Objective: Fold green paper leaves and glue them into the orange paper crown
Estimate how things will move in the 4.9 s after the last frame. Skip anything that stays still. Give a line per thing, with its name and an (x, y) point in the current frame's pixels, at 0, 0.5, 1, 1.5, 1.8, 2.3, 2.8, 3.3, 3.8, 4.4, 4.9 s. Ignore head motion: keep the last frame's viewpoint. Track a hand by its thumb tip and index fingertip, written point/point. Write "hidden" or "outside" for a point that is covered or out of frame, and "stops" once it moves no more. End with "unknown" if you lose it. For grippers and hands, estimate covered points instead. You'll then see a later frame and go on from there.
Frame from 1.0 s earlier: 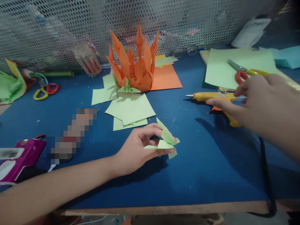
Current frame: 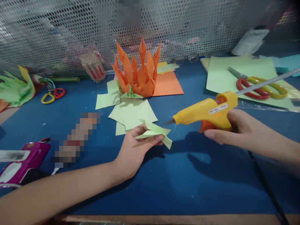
yellow hot glue gun: (218, 116) (216, 119) (221, 121) (222, 123) (223, 123) (227, 125) (233, 129) (230, 121) (232, 111) (225, 100) (221, 100)
left hand: (165, 134)/(157, 133) (167, 139)/(160, 137) (167, 141)/(160, 137) (167, 141)/(160, 137) (167, 140)/(160, 138) (165, 138)/(160, 139) (163, 136)/(163, 138) (162, 135)/(163, 140) (163, 134)/(161, 140) (163, 136)/(158, 138) (168, 142)/(154, 136)

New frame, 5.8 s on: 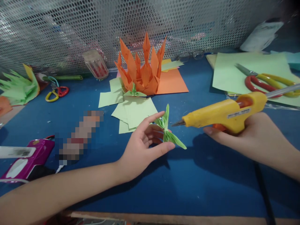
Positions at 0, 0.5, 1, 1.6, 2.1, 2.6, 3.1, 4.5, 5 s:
yellow hot glue gun: (226, 114) (232, 113) (226, 120) (224, 124) (227, 124) (233, 129) (235, 135) (231, 133) (231, 128)
left hand: (176, 145)/(164, 114) (173, 141)/(160, 114) (176, 152)/(165, 116) (177, 154)/(169, 121) (176, 152)/(168, 120) (176, 149)/(165, 119) (177, 148)/(164, 118) (176, 149)/(163, 118) (175, 150)/(165, 119)
right hand: (206, 130)/(211, 133) (208, 129)/(217, 133) (207, 129)/(215, 135) (212, 130)/(217, 127) (214, 131)/(216, 127) (212, 135)/(215, 133) (207, 137)/(215, 137) (206, 135)/(212, 132) (206, 130)/(213, 130)

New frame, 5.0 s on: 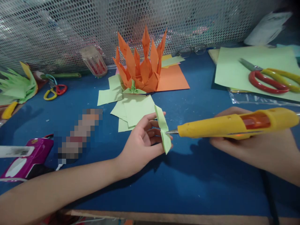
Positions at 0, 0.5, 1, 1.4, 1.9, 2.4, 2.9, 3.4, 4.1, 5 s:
folded green paper leaves: (163, 129) (163, 128) (162, 128) (162, 129) (162, 129) (170, 138) (177, 143) (173, 144) (175, 138) (191, 143)
yellow hot glue gun: (236, 125) (238, 142) (252, 123) (235, 129) (235, 130) (230, 98) (230, 111) stops
left hand: (176, 148)/(165, 116) (176, 148)/(163, 116) (177, 148)/(163, 116) (178, 147)/(163, 116) (176, 146)/(163, 116) (182, 160)/(173, 124) (182, 170)/(181, 131) (183, 163)/(169, 140) (168, 132)/(168, 138) (172, 149)/(189, 151)
right hand: (208, 128)/(216, 127) (205, 145)/(212, 136) (215, 132)/(224, 124) (208, 135)/(213, 128) (208, 137)/(213, 129) (208, 111)/(239, 121) (211, 136)/(226, 133) (188, 156)/(200, 163) (193, 134)/(194, 138) (213, 147)/(226, 166)

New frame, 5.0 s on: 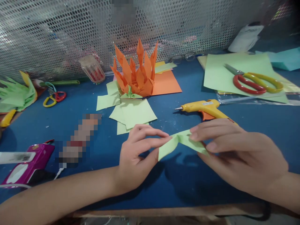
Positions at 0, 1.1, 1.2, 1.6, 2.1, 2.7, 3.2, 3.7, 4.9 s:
folded green paper leaves: (180, 139) (174, 151) (175, 152) (181, 160) (181, 164) (176, 160) (177, 160) (176, 160) (170, 149)
left hand: (165, 146)/(178, 145) (164, 144)/(170, 146) (166, 144)/(174, 149) (175, 153)/(183, 159) (176, 155)/(183, 156) (170, 148)/(181, 155) (170, 149)/(181, 157) (174, 152)/(178, 153) (167, 135)/(163, 138)

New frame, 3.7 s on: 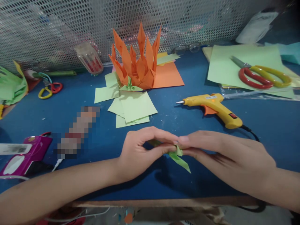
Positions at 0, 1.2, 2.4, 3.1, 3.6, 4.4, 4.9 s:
folded green paper leaves: (177, 153) (171, 142) (176, 146) (170, 135) (172, 133) (176, 139) (178, 142)
left hand: (175, 146)/(180, 147) (169, 127)/(164, 131) (176, 140)/(183, 143) (172, 136)/(167, 123) (171, 132)/(173, 132) (176, 140)/(175, 139) (167, 146)/(175, 153)
right hand: (188, 143)/(176, 149) (189, 135)/(203, 134) (177, 134)/(174, 130) (175, 139)/(176, 127) (177, 130)/(171, 131) (178, 131)/(176, 135) (182, 130)/(180, 133)

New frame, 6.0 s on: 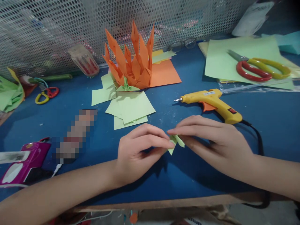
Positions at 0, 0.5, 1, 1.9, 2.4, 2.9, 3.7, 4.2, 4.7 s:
folded green paper leaves: (175, 141) (180, 149) (183, 154) (179, 149) (180, 156) (180, 148) (173, 147) (171, 145) (181, 153)
left hand: (169, 143)/(177, 151) (174, 158)/(180, 161) (178, 158)/(180, 151) (173, 148)/(173, 147) (173, 151)/(177, 158) (173, 148)/(172, 150) (169, 146)/(165, 151) (167, 143)/(169, 142) (177, 154)/(176, 142)
right hand: (182, 134)/(169, 138) (186, 134)/(173, 143) (179, 136)/(175, 136) (188, 135)/(185, 140) (171, 139)/(174, 139) (176, 138)/(180, 142) (175, 142)/(175, 145) (173, 151)/(172, 139) (175, 139)/(177, 144)

